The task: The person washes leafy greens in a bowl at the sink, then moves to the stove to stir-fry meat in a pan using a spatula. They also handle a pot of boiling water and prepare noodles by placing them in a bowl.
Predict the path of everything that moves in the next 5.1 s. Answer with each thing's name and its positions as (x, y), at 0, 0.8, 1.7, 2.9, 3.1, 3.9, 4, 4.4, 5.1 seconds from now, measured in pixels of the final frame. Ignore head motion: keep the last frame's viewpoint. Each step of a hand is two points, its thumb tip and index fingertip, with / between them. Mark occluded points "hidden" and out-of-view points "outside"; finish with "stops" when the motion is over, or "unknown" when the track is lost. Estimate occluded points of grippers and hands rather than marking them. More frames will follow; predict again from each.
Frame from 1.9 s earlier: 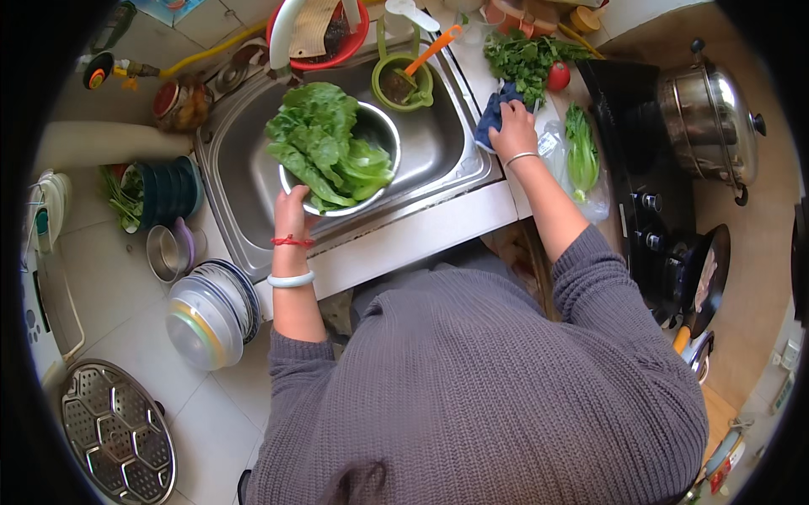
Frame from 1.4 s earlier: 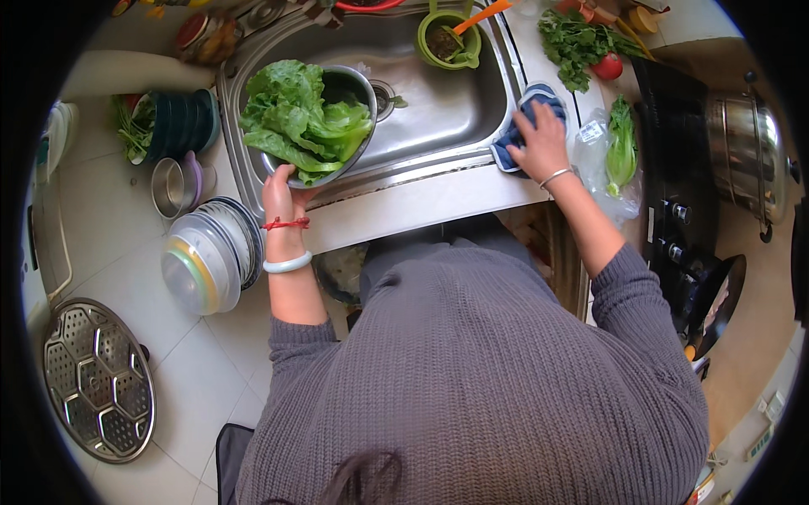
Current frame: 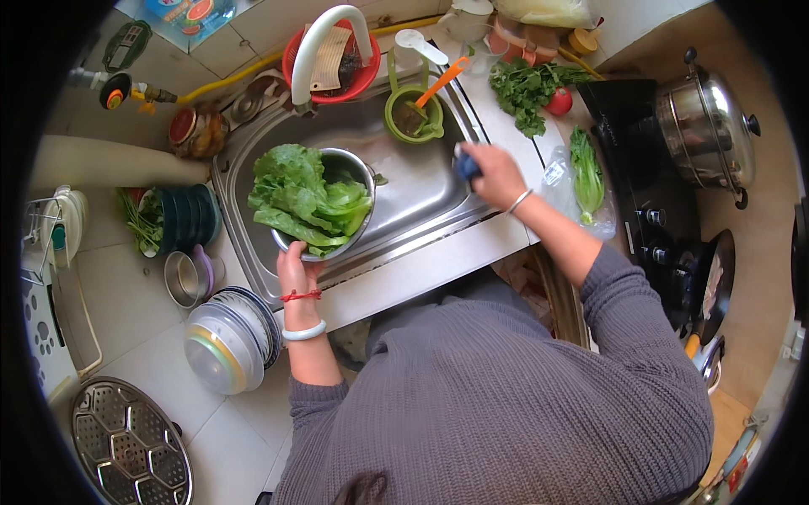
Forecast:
pink metal bowl: (322, 205) (332, 204) (318, 171) (233, 177) (239, 176) (350, 181) (359, 174) (346, 179) (368, 202)
bunch of lettuce leaves: (306, 198) (314, 192) (295, 186) (226, 231) (228, 224) (340, 159) (351, 151) (333, 166) (353, 183)
blue dishcloth: (466, 165) (482, 192) (515, 159) stops
left hand: (299, 240)/(304, 232) (307, 238)/(304, 224) (334, 183)/(310, 175) (251, 180)/(236, 161) (261, 174)/(246, 161) (308, 189)/(281, 177) (319, 192)/(314, 184) (314, 211)/(318, 200) (332, 233)/(330, 225)
right hand: (475, 171)/(464, 150) (489, 211)/(483, 194) (365, 192)/(355, 158) (291, 169)/(253, 137) (298, 179)/(269, 138) (396, 184)/(392, 185) (406, 179)/(403, 179) (422, 100)/(424, 92) (403, 151)/(407, 149)

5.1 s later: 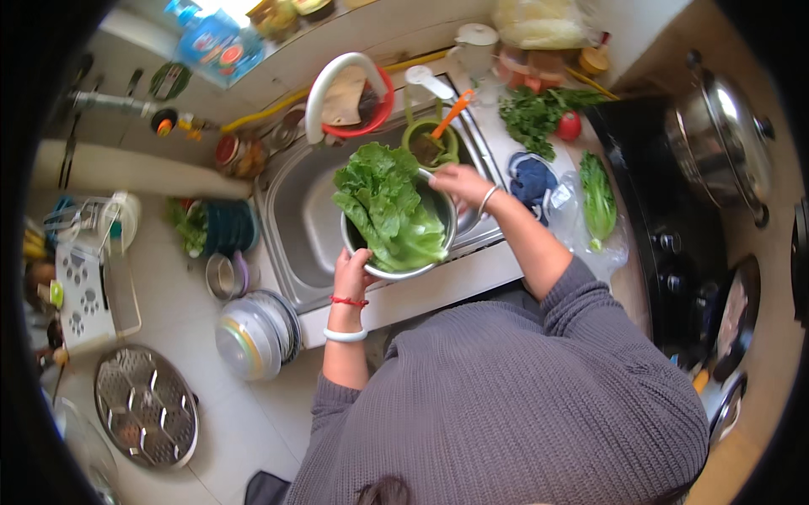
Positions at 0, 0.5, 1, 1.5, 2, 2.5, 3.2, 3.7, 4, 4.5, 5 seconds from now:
pink metal bowl: (399, 223) (454, 259) (463, 221) (576, 349) (634, 457) (650, 486) (636, 489) (651, 473) (653, 451) (667, 475) (657, 472)
bunch of lettuce leaves: (387, 207) (459, 243) (460, 209) (592, 343) (646, 453) (659, 484) (644, 491) (658, 474) (661, 451) (673, 475) (665, 472)
cleaver with wooden handle: hidden (648, 433) (648, 433) (648, 433) (645, 419) (649, 423) (654, 429) (653, 401) (651, 408) (655, 415) (655, 415)
left hand: (368, 249)/(367, 243) (398, 241)/(404, 233) (421, 226)/(433, 225) (519, 295)/(531, 285) (608, 410)/(611, 399) (639, 441)/(642, 432) (637, 443)/(647, 436) (628, 430)/(629, 428) (633, 426)/(639, 424) (662, 407)/(668, 400) (571, 307)/(577, 293)
right hand: (429, 179)/(434, 178) (484, 247)/(480, 250) (564, 289)/(570, 277) (614, 420)/(614, 418) (624, 440)/(629, 439) (637, 469)/(636, 463) (614, 493)/(620, 489) (631, 473)/(635, 467) (635, 451)/(639, 448) (643, 455)/(646, 450) (597, 376)/(598, 364)

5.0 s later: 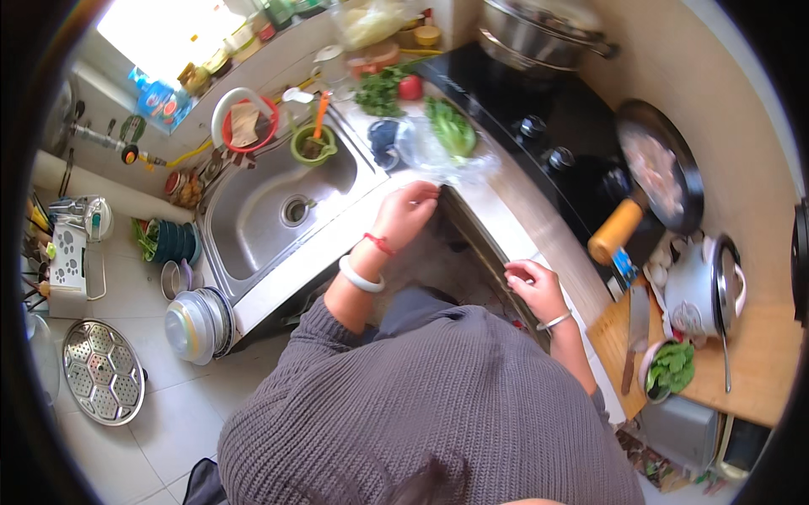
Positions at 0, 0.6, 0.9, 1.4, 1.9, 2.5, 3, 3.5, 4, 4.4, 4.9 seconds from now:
blue dishcloth: (384, 143) (390, 136) (364, 163) (363, 169) (313, 226) (229, 249) (259, 202) (325, 161) (338, 159) (372, 160) (362, 124)
left hand: (431, 201)/(434, 189) (363, 194)/(349, 165) (373, 177)/(352, 145) (379, 189)/(367, 169) (307, 229)/(299, 215) (214, 246)/(217, 244) (249, 198)/(255, 201) (314, 149)/(319, 153) (347, 171)/(344, 153) (375, 169)/(377, 168) (372, 133)/(353, 141)
right hand: (510, 279)/(508, 267) (398, 153)/(386, 132) (369, 171)/(364, 167) (378, 186)/(370, 175) (311, 231)/(302, 221) (235, 221)/(225, 221) (269, 211)/(271, 195) (324, 164)/(320, 163) (355, 170)/(347, 157) (389, 167)/(382, 150) (407, 156)/(400, 143)

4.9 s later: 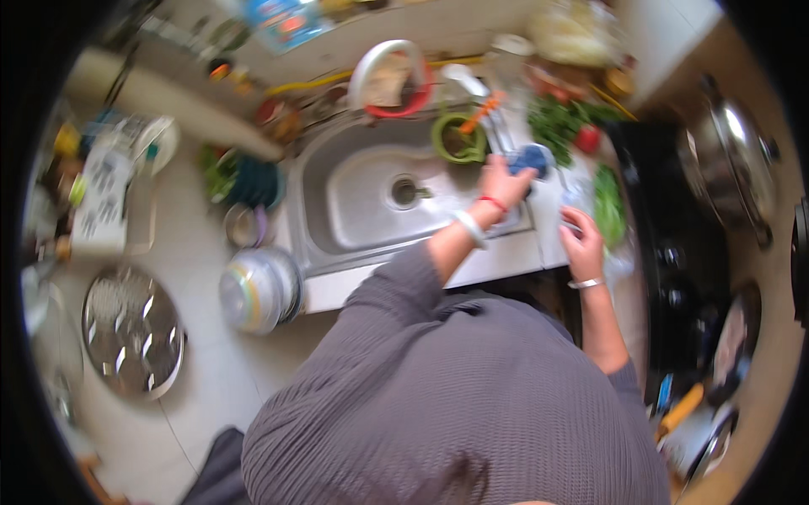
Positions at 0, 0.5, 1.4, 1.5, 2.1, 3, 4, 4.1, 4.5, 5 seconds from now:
blue dishcloth: (530, 162) (542, 145) (541, 184) (545, 176) stops
wire skimmer with long handle: (55, 354) (55, 354) (55, 354) (55, 354) (55, 354) (57, 340) (249, 121) (397, 92) hidden (732, 403)
left hand: (531, 172)/(503, 164) (538, 154)/(517, 146) (528, 182)/(523, 156) (473, 190)/(472, 173) unknown
right hand: (564, 228)/(563, 210) (572, 195)/(566, 183) (504, 142)/(511, 149) (492, 164)/(483, 148) (245, 326)/(235, 325) (300, 256)/(294, 254) (450, 111)/(456, 91) (612, 173)/(599, 138) unknown

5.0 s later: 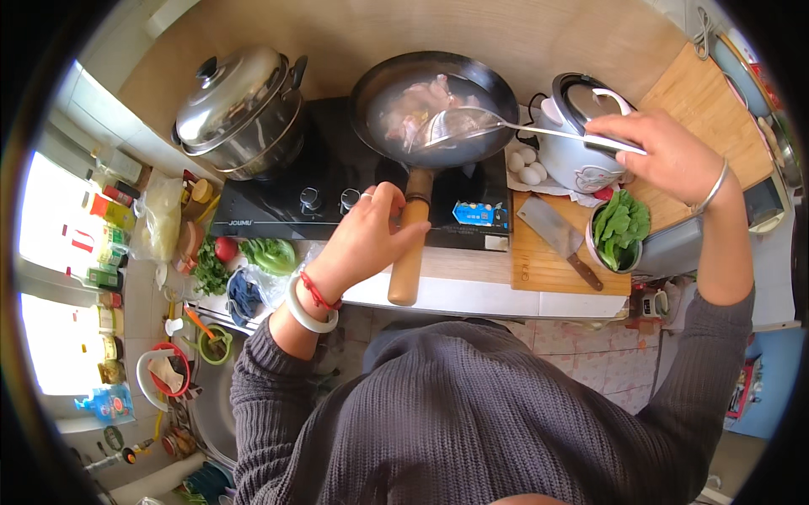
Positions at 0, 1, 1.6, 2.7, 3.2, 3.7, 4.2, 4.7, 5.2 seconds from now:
wire skimmer with long handle: (483, 125) (482, 69) (464, 93) (474, 124) (484, 95) (445, 141) (454, 85) (475, 83) (439, 85)
left hand: (420, 226)/(398, 206) (407, 226)/(417, 233) (396, 224)/(409, 231) (396, 220)/(415, 227) (399, 220)/(414, 227) (398, 220)/(416, 226) (397, 222)/(412, 228) stops
right hand: (629, 155)/(598, 131) (579, 139)/(569, 114) (545, 117)/(534, 121) (579, 212)/(568, 181) (650, 214)/(637, 173) (562, 194)/(549, 168) (563, 159)/(557, 136) (548, 117)/(542, 116) (531, 134)/(518, 121)

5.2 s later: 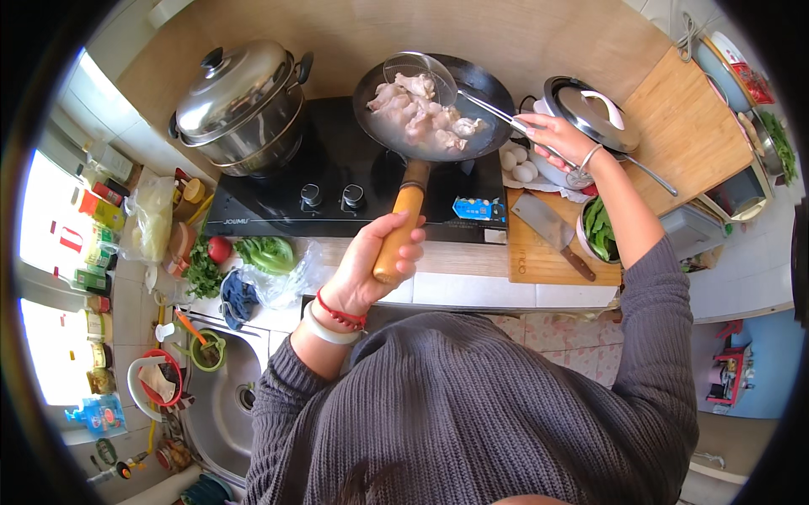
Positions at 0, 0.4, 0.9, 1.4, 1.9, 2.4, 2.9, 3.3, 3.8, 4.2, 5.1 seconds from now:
wire skimmer with long handle: (440, 86) (441, 99) (471, 117) (486, 125) (454, 130) (500, 75) (435, 84) (429, 100) (488, 120) (459, 141) (482, 83)
right hand: (529, 132)/(516, 120) (542, 168)/(530, 146) (576, 207)/(567, 177) (626, 224)/(613, 190) (552, 189)/(544, 163) (582, 150)/(579, 130) (517, 116)/(508, 108) (540, 149)/(522, 124) (605, 209)/(594, 175) (574, 203)/(559, 175) (552, 130)/(548, 120)

